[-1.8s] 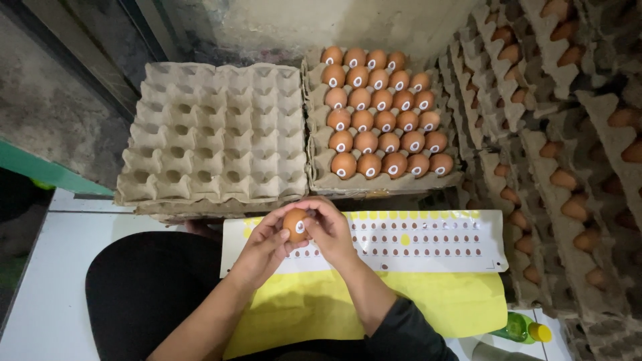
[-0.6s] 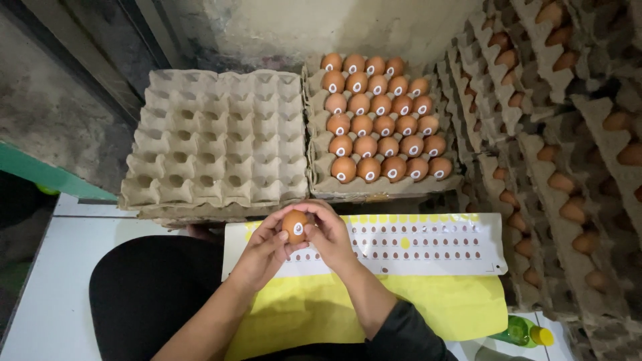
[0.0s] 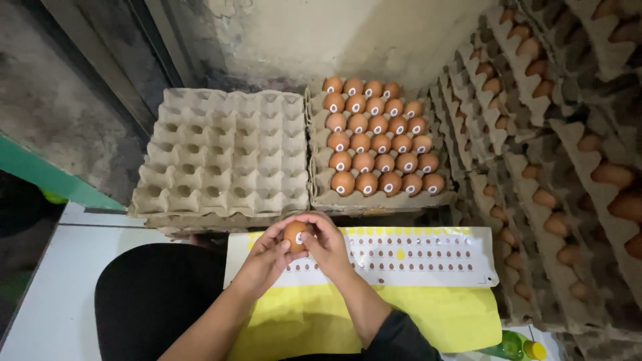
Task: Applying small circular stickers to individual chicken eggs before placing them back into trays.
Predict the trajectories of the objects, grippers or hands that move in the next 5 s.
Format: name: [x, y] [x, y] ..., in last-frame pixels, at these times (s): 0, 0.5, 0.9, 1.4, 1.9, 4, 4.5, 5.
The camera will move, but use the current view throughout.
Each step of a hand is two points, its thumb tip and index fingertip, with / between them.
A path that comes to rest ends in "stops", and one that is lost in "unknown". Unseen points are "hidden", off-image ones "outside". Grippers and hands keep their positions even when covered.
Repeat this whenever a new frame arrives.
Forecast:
brown egg with sticker: [296, 235] [296, 235] [296, 235] [296, 235] [296, 234] [416, 81] [413, 86] [415, 93]
white and yellow sticker sheet: [363, 288] [363, 288] [363, 288] [363, 288] [363, 288] [363, 288] [363, 288] [369, 239]
right hand: [302, 234]/[298, 219] [303, 233]/[298, 220] [300, 236]/[298, 220] [301, 235]/[298, 219] [301, 234]/[299, 219] [409, 96]/[415, 79] [414, 92]/[410, 84] [405, 86]/[415, 70]

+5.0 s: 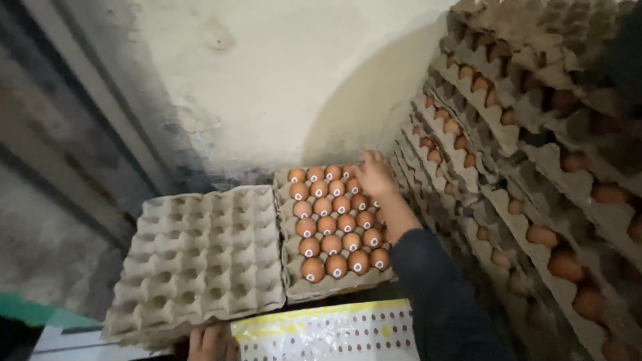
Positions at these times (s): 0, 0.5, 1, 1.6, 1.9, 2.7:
empty cardboard egg tray: [201, 256] [214, 237] [217, 232] [210, 228] [213, 227] [212, 237]
white and yellow sticker sheet: [336, 338] outside outside outside outside outside
left hand: [235, 346]/[226, 329] [223, 350]/[217, 333] outside outside outside outside
right hand: [356, 170]/[362, 155] [251, 307]/[228, 278] [255, 301]/[236, 271] [243, 287]/[228, 262] [242, 281]/[227, 267] [254, 295]/[229, 275]

